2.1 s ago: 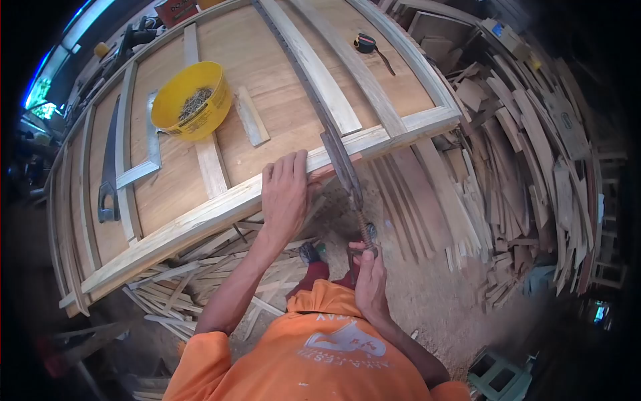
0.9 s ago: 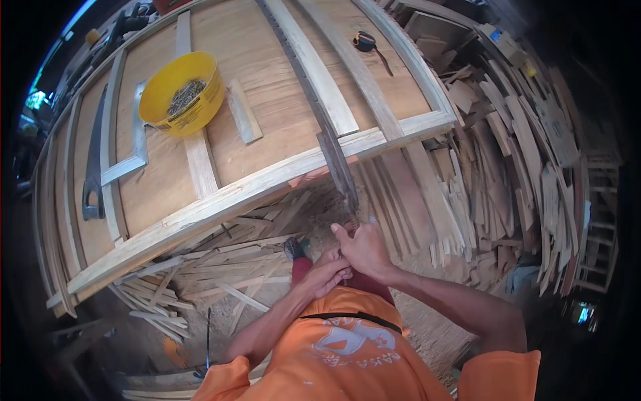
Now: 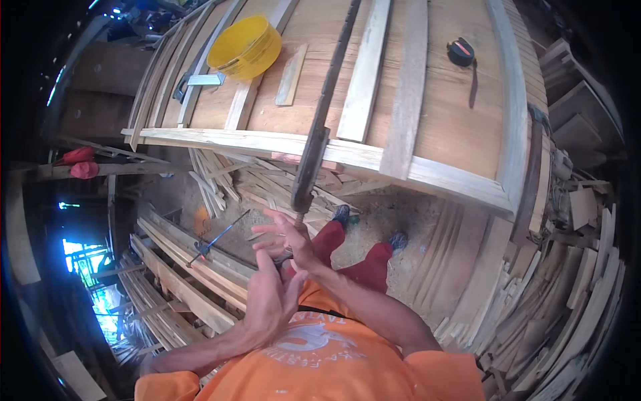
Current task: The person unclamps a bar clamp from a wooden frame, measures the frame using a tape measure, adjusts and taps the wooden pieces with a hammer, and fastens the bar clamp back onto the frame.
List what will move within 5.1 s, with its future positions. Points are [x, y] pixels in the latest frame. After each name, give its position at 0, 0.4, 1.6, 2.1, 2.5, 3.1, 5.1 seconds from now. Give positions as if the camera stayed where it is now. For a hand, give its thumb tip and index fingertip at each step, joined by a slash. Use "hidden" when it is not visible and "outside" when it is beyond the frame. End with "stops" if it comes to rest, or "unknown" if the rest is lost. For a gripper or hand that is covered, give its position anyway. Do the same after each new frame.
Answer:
long metal bar clamp: [314, 155] [314, 157] [331, 157] [330, 155] [308, 146] stops
black and yellow tape measure: [461, 52] [461, 52] [461, 52] [461, 52] [461, 52] [437, 48] hidden
left hand: [303, 273]/[280, 258] [267, 252]/[270, 227] [303, 256]/[297, 243] [301, 250]/[295, 227] [228, 217]/[226, 204] [232, 206]/[236, 191] unknown
right hand: [281, 212]/[270, 207] [303, 228]/[307, 226] [328, 243]/[325, 256] [300, 232]/[297, 232] [433, 124]/[437, 108] [418, 64]/[427, 26] unknown

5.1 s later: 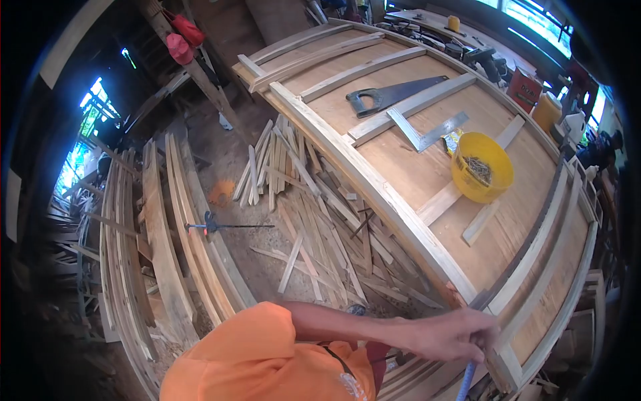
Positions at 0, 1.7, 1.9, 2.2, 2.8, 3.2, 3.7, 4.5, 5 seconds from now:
black and yellow tape measure: hidden hidden hidden outside [585, 238] [582, 241] outside outside outside

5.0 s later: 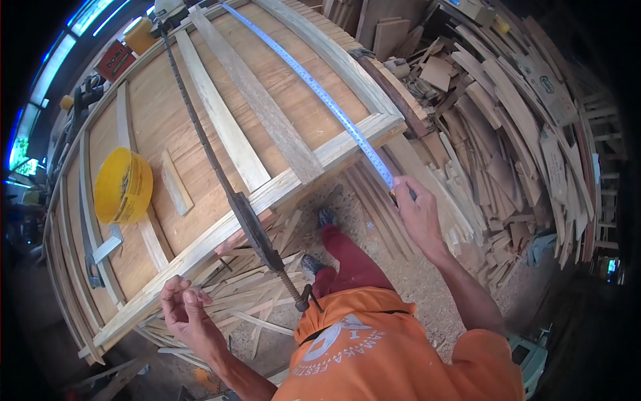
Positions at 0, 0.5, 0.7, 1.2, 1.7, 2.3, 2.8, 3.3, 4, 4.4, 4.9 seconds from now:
long metal bar clamp: [244, 215] [244, 215] [244, 215] [244, 215] [244, 215] [244, 215] [248, 220] [245, 229] [245, 217] stops
black and yellow tape measure: [401, 194] [400, 195] [400, 195] [356, 86] [281, 42] [264, 52] stops
left hand: [186, 288]/[177, 276] [186, 289]/[176, 276] [187, 288]/[176, 277] [178, 299]/[168, 288] [181, 310]/[170, 303] [250, 257]/[243, 253] [268, 251]/[266, 267] [271, 255]/[270, 268] [264, 328]/[256, 329] [264, 322]/[254, 320] [293, 308]/[288, 305]
right hand: [400, 179]/[395, 186] [399, 179]/[395, 186] [400, 178]/[395, 185] [351, 53]/[349, 79] [270, 21]/[283, 33] [308, 274]/[305, 265] [309, 294]/[308, 292] [287, 349]/[277, 326] [378, 257]/[376, 253] [382, 283]/[382, 278] [390, 300]/[386, 293]

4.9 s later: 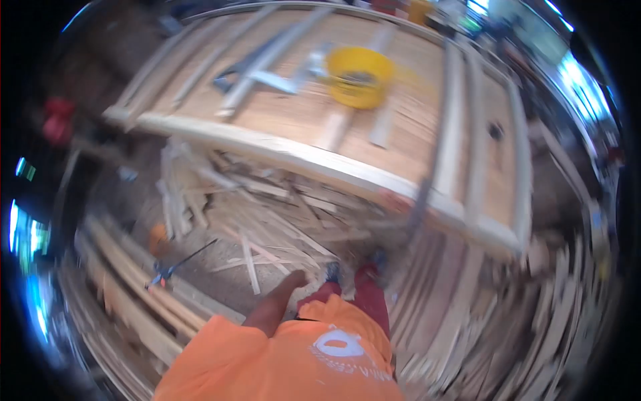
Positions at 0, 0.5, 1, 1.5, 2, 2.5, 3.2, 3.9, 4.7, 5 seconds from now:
left hand: [311, 282]/[308, 276] [303, 287]/[302, 289] [355, 211]/[350, 199] [468, 229]/[463, 212] [467, 234]/[474, 195] [440, 223]/[425, 197] [477, 227]/[476, 197] [492, 165]/[481, 137] stops
right hand: [381, 351]/[381, 344] [418, 324]/[414, 324] [515, 237]/[512, 230] [529, 156]/[524, 157] [490, 178]/[479, 190] [520, 198]/[512, 202] [510, 147]/[509, 147] [504, 207]/[501, 196] [492, 226]/[497, 212] [533, 182]/[532, 180]

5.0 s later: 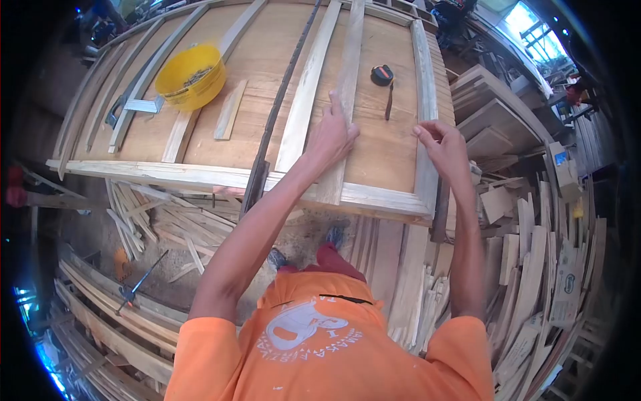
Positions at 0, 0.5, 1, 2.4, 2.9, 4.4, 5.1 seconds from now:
claw hammer with wooden handle: [443, 197] [443, 197] [443, 197] [472, 170] [458, 184] [453, 177] [458, 155]
left hand: [353, 123]/[327, 91] [354, 122]/[328, 90] [338, 106]/[320, 74] [379, 211]/[387, 181] [384, 211]/[387, 185] [377, 212]/[381, 188] [376, 214]/[379, 191]
right hand: [416, 127]/[421, 124] [449, 152]/[449, 150] [460, 180]/[458, 176] [493, 200]/[496, 173] [489, 194]/[479, 168] [490, 210]/[481, 177] [458, 177]/[466, 165]

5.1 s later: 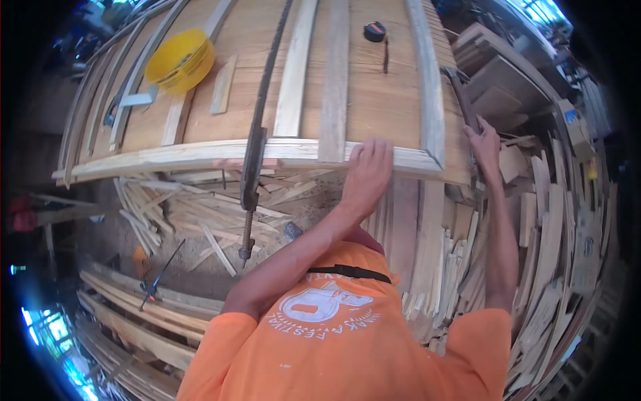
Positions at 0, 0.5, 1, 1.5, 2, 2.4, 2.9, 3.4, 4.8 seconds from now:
black and yellow tape measure: [375, 32] [375, 32] [375, 32] [375, 32] [375, 32] [375, 32] [373, 20] [386, 226] [347, 312]
claw hammer with wooden handle: [465, 102] [453, 106] [452, 112] [452, 112] [452, 112] [452, 112] hidden hidden hidden
left hand: [384, 167]/[385, 141] [383, 163]/[385, 138] [383, 171]/[382, 149] [386, 175]/[387, 152] [386, 174]/[389, 150] [386, 168]/[387, 137] [361, 155]/[348, 116] [374, 196]/[366, 194] [253, 173]/[268, 185]
right hand: [468, 125]/[475, 113] [456, 111]/[469, 105] [331, 166]/[337, 137] [333, 149]/[340, 129] [329, 105]/[336, 83] [363, 49]/[375, 52] [360, 26]/[373, 10] [356, 230]/[370, 164] [343, 299]/[360, 272]

